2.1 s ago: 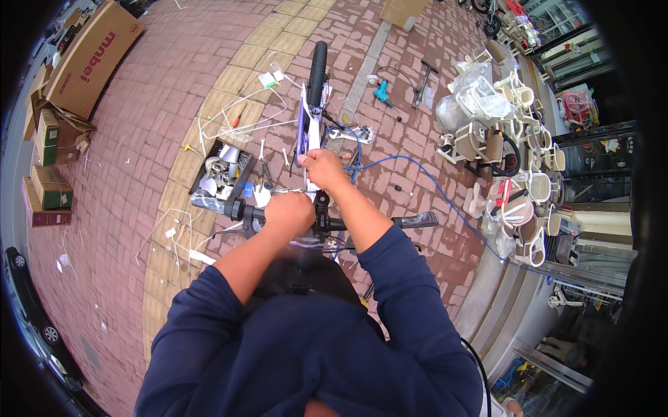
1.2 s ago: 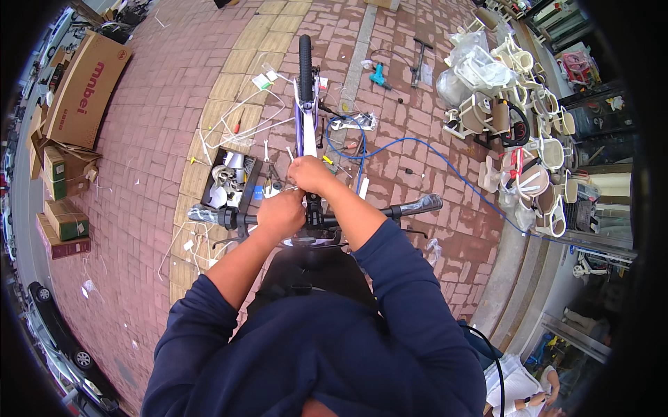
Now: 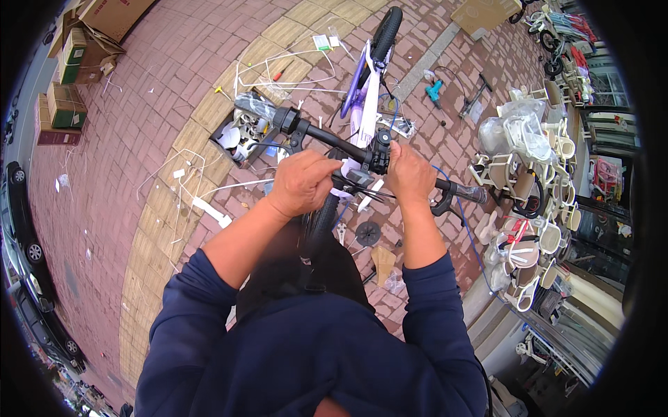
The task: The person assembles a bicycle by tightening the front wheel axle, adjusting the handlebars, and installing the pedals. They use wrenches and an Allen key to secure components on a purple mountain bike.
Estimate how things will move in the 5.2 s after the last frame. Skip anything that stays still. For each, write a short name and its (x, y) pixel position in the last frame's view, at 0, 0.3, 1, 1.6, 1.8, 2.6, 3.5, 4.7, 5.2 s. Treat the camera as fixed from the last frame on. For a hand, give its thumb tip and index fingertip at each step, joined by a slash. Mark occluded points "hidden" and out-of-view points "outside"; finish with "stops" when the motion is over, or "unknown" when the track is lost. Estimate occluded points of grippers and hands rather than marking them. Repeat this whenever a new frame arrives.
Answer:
purple mountain bike: (364, 123) (374, 102) (389, 107) (411, 108) (396, 108) (366, 135) (365, 155) (372, 162) (362, 162)
metal Allen key: hidden hidden hidden (280, 180) (268, 186) (345, 181) (367, 193) (368, 204) (348, 197)
left hand: (323, 176)/(332, 166) (237, 242)/(239, 238) (267, 178)/(267, 178) (282, 173)/(280, 172) (269, 176)/(266, 177) (341, 190)/(338, 183) (348, 209)/(341, 184) (354, 215)/(348, 195) (348, 216)/(340, 193)
right hand: (393, 143)/(401, 158) (416, 106)/(422, 119) (487, 126)/(487, 131) (484, 121)/(483, 129) (491, 128)/(485, 136) (383, 169)/(389, 183) (373, 203)/(372, 197) (368, 204)/(369, 202) (348, 181)/(349, 187)

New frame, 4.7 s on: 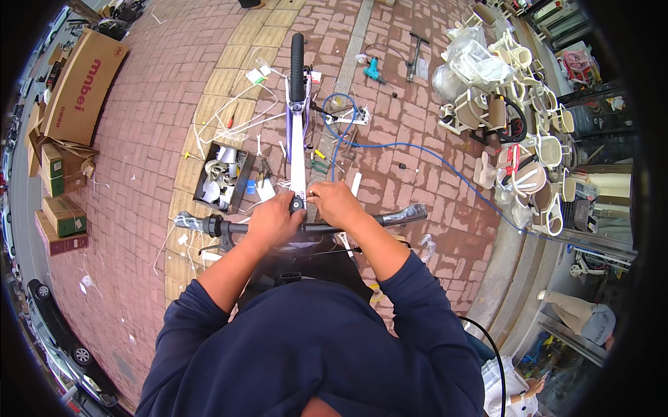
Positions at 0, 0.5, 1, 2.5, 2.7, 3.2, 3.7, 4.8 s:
left hand: (301, 212)/(291, 197) (296, 215)/(285, 199) stops
right hand: (310, 198)/(311, 196) (300, 186)/(304, 191) (307, 185)/(313, 188) (294, 181)/(298, 191) (302, 174)/(307, 183) (302, 186)/(306, 190) (300, 189)/(305, 191) (299, 191)/(304, 193)

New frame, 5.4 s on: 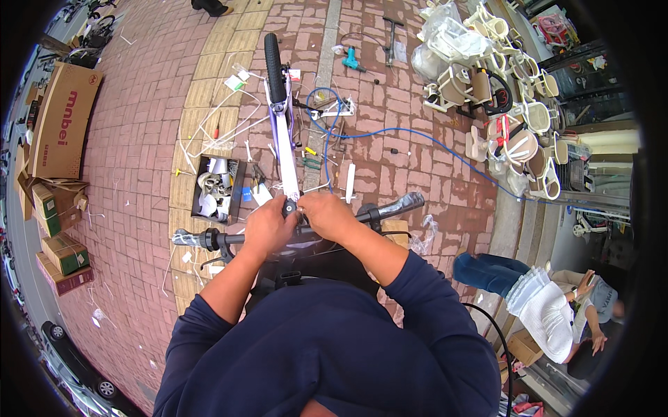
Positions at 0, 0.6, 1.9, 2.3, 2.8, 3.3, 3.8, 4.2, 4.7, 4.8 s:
purple mountain bike: (286, 163) (285, 160) (288, 167) (287, 165) (285, 164) (296, 150) (302, 146) (301, 144) (286, 156) (284, 157)
metal Allen key: (300, 207) (292, 196) (300, 195) (301, 195) (290, 203) (292, 188) (293, 190) (293, 192) stops
right hand: (304, 209)/(304, 207) (292, 193)/(304, 199) (299, 189)/(305, 184) (298, 183)/(305, 183) (289, 206)/(295, 202) (289, 185)/(296, 183) (286, 178)/(295, 176) (284, 176)/(294, 177) (293, 175)/(297, 177) (295, 174)/(299, 177)

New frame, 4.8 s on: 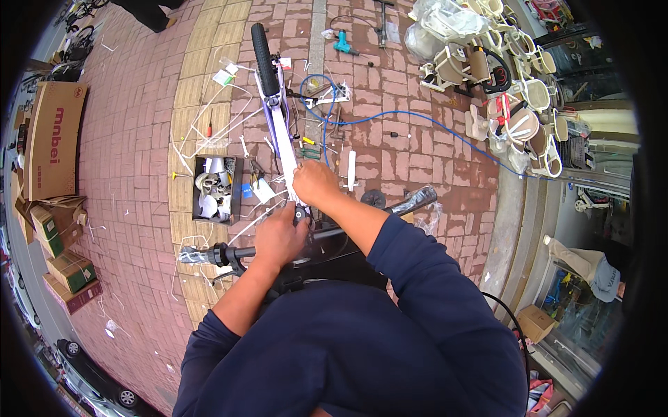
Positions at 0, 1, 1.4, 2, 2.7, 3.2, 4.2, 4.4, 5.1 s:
purple mountain bike: (285, 158) (286, 181) (287, 181) (285, 174) (288, 170) (289, 165) (284, 168) (289, 169) (306, 175)
metal Allen key: (299, 198) (315, 186) (307, 201) (298, 205) (300, 210) (304, 198) (309, 170) (316, 163) (330, 152)
left hand: (306, 220)/(293, 207) (312, 231)/(300, 220) (301, 229)/(288, 213) (290, 225)/(277, 210) (300, 223)/(288, 213) (310, 219)/(297, 213) (313, 216)/(300, 210) (311, 214)/(299, 206) (293, 222)/(281, 221)
right hand: (298, 174)/(302, 176) (317, 183)/(323, 186) (306, 199)/(311, 197) (296, 196)/(300, 194) (298, 210)/(304, 207) (301, 186)/(311, 197) (303, 157)/(308, 169) (306, 147)/(312, 164) (323, 139)/(329, 153)

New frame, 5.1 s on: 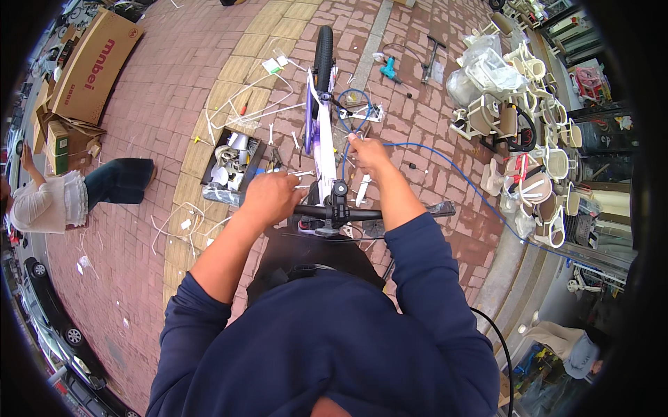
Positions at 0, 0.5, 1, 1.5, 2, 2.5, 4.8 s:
purple mountain bike: (326, 156) (327, 158) (336, 159) (343, 158) (308, 170) (271, 195) (306, 177)
metal Allen key: (352, 149) (415, 167) (467, 182) (447, 185) (434, 192) hidden hidden
left hand: (300, 195)/(289, 191) (248, 220)/(256, 189) (243, 220)/(255, 190) (235, 183)/(226, 194) (210, 175)/(200, 188) (194, 202)/(188, 211) (285, 263)/(281, 243)
right hand: (348, 135)/(351, 150) (415, 168)/(416, 175) (463, 179)/(464, 186) (446, 189)/(442, 201) (431, 194)/(431, 201) (411, 214)/(412, 225) (461, 196)/(454, 193)

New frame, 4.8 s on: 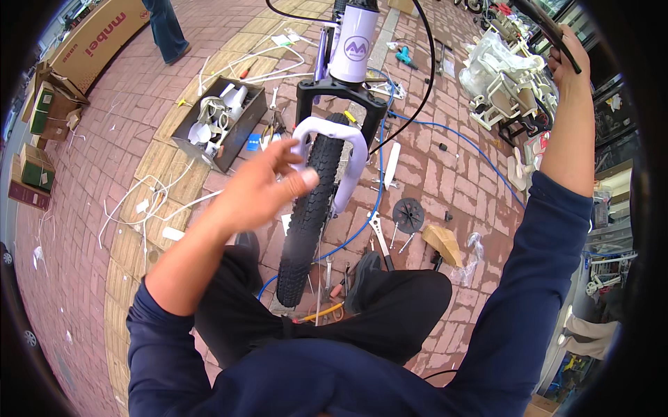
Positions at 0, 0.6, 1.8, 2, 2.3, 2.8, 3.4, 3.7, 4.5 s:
purple mountain bike: (344, 73) (351, 95) (169, 136) (230, 91) (186, 132) (174, 139) (194, 143) (227, 158) (236, 161)
left hand: (315, 170)/(299, 148) (292, 238)/(277, 200) (152, 257)/(145, 247) (153, 181)/(163, 168) (118, 154)/(129, 130) (103, 178)/(113, 154) (99, 175)/(115, 154) (122, 157)/(141, 134) (146, 134)/(168, 120)
right hand: (561, 24)/(554, 27) (577, 58)/(583, 61) unknown

